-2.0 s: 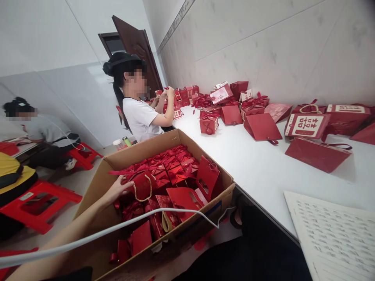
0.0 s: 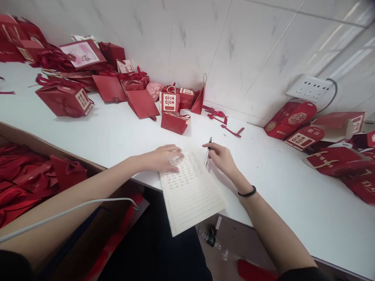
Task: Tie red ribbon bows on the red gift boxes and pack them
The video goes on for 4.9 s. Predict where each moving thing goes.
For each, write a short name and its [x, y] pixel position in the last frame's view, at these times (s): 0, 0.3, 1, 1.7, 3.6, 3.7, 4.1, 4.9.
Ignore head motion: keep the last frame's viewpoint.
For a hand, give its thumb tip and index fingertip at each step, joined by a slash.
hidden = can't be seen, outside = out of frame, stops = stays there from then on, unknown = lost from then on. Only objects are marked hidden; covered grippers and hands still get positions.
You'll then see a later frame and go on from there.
lined paper notebook: [191, 191] [181, 181] [178, 177] stops
clear pen with black ends: [208, 152] [228, 157] [209, 164] [208, 165] [211, 157] [211, 157] [219, 148] [209, 161]
red gift box with cartoon couple: [175, 123] [175, 123] [175, 123] [175, 123] hidden hidden [200, 133] [186, 140]
left hand: [180, 170]/[184, 157] [172, 161]/[176, 151] unknown
right hand: [210, 152]/[203, 147] [211, 144]/[214, 147] [184, 162]/[195, 172] [185, 163]/[195, 172] [203, 143]/[200, 153] [203, 142]/[200, 153] [214, 136]/[209, 138] [201, 146]/[202, 142]

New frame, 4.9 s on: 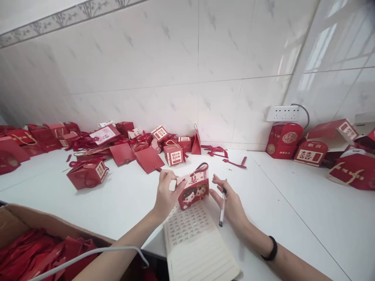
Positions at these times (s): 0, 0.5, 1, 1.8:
lined paper notebook: [196, 244] [199, 253] [185, 235] [166, 210]
clear pen with black ends: [223, 207] [243, 202] [254, 210] [235, 226]
red gift box with cartoon couple: [193, 188] [197, 186] [207, 197] [195, 227]
left hand: [183, 180]/[178, 183] [214, 235]/[226, 234] unknown
right hand: [209, 191]/[210, 186] [220, 183]/[221, 179] [231, 181]/[232, 183] [219, 202]/[219, 195]

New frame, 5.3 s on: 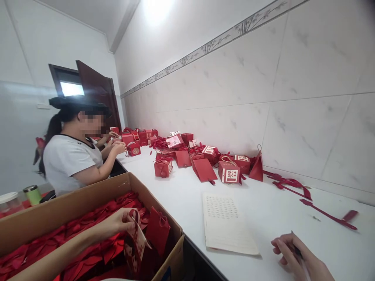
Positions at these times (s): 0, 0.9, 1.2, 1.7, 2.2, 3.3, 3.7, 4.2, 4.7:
lined paper notebook: [226, 222] [226, 222] [229, 224] [251, 268] [249, 262] stops
clear pen with black ends: [301, 260] [295, 280] outside [313, 263] [301, 256] [300, 254] [299, 255] [334, 260] [313, 257]
red gift box with cartoon couple: [138, 246] [145, 227] stops
left hand: [137, 226]/[136, 226] [164, 186]/[170, 183] [223, 204]/[224, 198] [239, 227]/[238, 219] [241, 228]/[238, 218] [240, 228]/[238, 218] [240, 228]/[238, 218] [221, 199]/[219, 192] [215, 178]/[215, 179]
right hand: [275, 242]/[278, 248] [266, 246]/[266, 247] [261, 264]/[259, 260] [277, 229]/[273, 238] [264, 244]/[283, 262] [266, 244]/[283, 261] [267, 247]/[285, 262] [285, 223]/[281, 237] [272, 220]/[270, 241]

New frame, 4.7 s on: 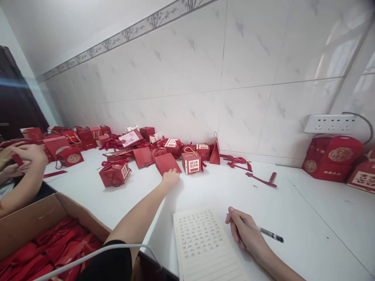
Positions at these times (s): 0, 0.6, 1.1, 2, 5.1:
clear pen with black ends: [257, 228] [250, 244] [202, 255] [219, 242] hidden
red triangular gift box with strap: [167, 164] [150, 189] [147, 275] [190, 262] hidden
left hand: [178, 175]/[179, 175] [147, 138]/[147, 141] [163, 180]/[149, 189] [177, 201]/[191, 182] unknown
right hand: [227, 205]/[227, 225] [222, 213]/[224, 224] [162, 215]/[169, 205] [190, 204]/[199, 199] unknown

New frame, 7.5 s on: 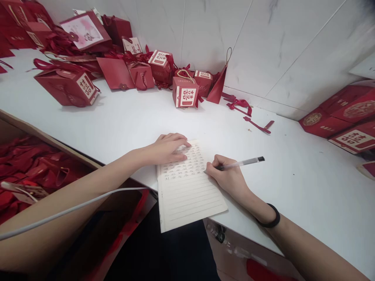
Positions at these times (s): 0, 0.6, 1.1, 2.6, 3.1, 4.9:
clear pen with black ends: [236, 165] [237, 164] [237, 164] [250, 164] [236, 163] [267, 148]
red faceted gift box with ribbon bow: [185, 93] [185, 93] [185, 93] [185, 93] [185, 93] [221, 125]
left hand: [186, 157]/[190, 148] [186, 157]/[190, 148] [186, 157]/[189, 148] [184, 159]/[189, 149] [183, 118]/[177, 105] unknown
right hand: [208, 164]/[220, 172] [210, 164]/[222, 172] [210, 164]/[223, 171] [222, 144]/[215, 153] [216, 144]/[213, 158] [257, 134]/[253, 134]

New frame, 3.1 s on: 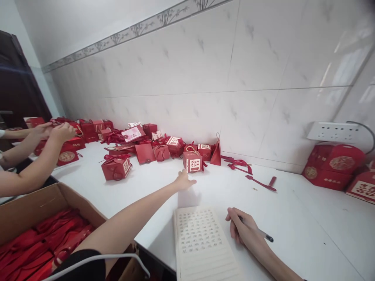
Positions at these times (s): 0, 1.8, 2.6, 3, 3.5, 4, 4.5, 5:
clear pen with black ends: [252, 228] [270, 209] [278, 209] [273, 208] [274, 220] [272, 220] [284, 217] [267, 218]
red faceted gift box with ribbon bow: [193, 162] [231, 186] [240, 203] [239, 202] [233, 199] [233, 198] [234, 196] [231, 196]
right hand: [227, 207]/[229, 223] [255, 197]/[255, 196] [259, 198]/[256, 196] [256, 193]/[255, 191] [253, 192]/[255, 200] [254, 192]/[258, 202] [258, 189]/[258, 198] [252, 192]/[254, 201]

